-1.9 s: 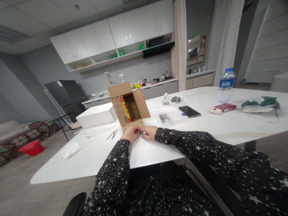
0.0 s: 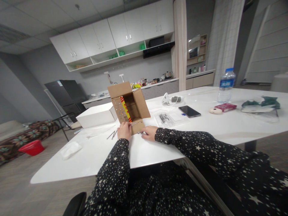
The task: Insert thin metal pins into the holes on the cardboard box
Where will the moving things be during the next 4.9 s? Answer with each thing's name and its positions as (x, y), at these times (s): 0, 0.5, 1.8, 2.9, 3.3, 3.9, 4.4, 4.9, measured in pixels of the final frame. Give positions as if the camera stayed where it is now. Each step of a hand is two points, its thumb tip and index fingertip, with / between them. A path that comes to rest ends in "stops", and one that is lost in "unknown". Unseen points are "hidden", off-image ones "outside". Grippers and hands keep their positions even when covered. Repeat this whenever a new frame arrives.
thin metal pin: hidden hidden hidden (138, 131) (136, 127) (132, 124) stops
left hand: (130, 126)/(131, 126) (131, 125)/(131, 125) (137, 129)/(137, 129) (138, 132)/(141, 132) (136, 128)/(137, 127) (132, 127)/(134, 124) stops

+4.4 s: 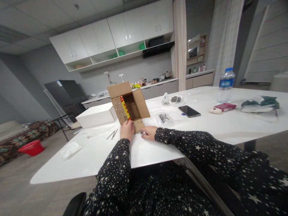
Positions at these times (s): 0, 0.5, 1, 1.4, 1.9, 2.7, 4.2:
thin metal pin: hidden hidden hidden hidden hidden (139, 131) (131, 123)
left hand: (132, 126)/(134, 124) (132, 126)/(133, 124) (132, 125)/(132, 124) (130, 122)/(130, 121) (137, 127)/(138, 126) (138, 131)/(140, 130) (132, 124)/(132, 124)

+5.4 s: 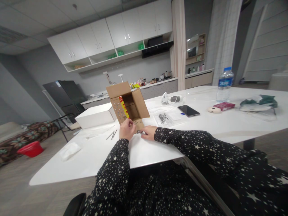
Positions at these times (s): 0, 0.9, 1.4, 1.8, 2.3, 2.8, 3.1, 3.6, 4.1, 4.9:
thin metal pin: hidden hidden (139, 131) (137, 129) (131, 124) hidden hidden hidden hidden hidden
left hand: (133, 124)/(132, 124) (138, 131)/(139, 131) (139, 131)/(139, 131) (138, 129)/(138, 129) (133, 125)/(133, 124) (132, 124)/(133, 124) (133, 124)/(133, 124) (132, 122)/(132, 122) (137, 127)/(136, 126) (138, 131)/(139, 131)

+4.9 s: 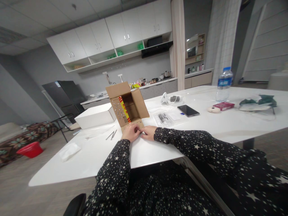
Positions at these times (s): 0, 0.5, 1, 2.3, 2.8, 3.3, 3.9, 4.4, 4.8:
thin metal pin: (139, 131) (135, 126) (133, 123) hidden hidden hidden hidden hidden hidden
left hand: (138, 131)/(139, 131) (134, 127)/(135, 124) (133, 126)/(135, 123) (134, 125)/(134, 124) (133, 122)/(133, 121) (137, 125)/(138, 124) (138, 129)/(139, 128) stops

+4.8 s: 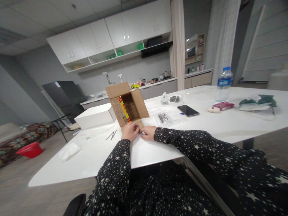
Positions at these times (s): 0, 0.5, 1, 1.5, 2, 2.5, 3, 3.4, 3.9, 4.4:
thin metal pin: (137, 128) (132, 125) (133, 124) (134, 124) hidden hidden hidden hidden hidden hidden
left hand: (138, 128)/(138, 128) (134, 125)/(133, 123) (135, 125)/(135, 123) (135, 125)/(136, 124) (136, 124)/(136, 124) (136, 124)/(135, 123) (136, 123)/(135, 122) (135, 122)/(135, 120) (135, 120)/(136, 119) (138, 126)/(138, 125)

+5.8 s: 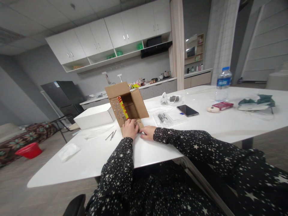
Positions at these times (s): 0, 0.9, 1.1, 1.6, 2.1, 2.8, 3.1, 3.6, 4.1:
left hand: (137, 125)/(136, 122) (139, 125)/(141, 122) (139, 125)/(141, 123) (139, 126)/(142, 124) (139, 125)/(141, 124) (133, 124)/(134, 123) (131, 124)/(132, 123) (136, 130)/(137, 129) (139, 131)/(139, 131)

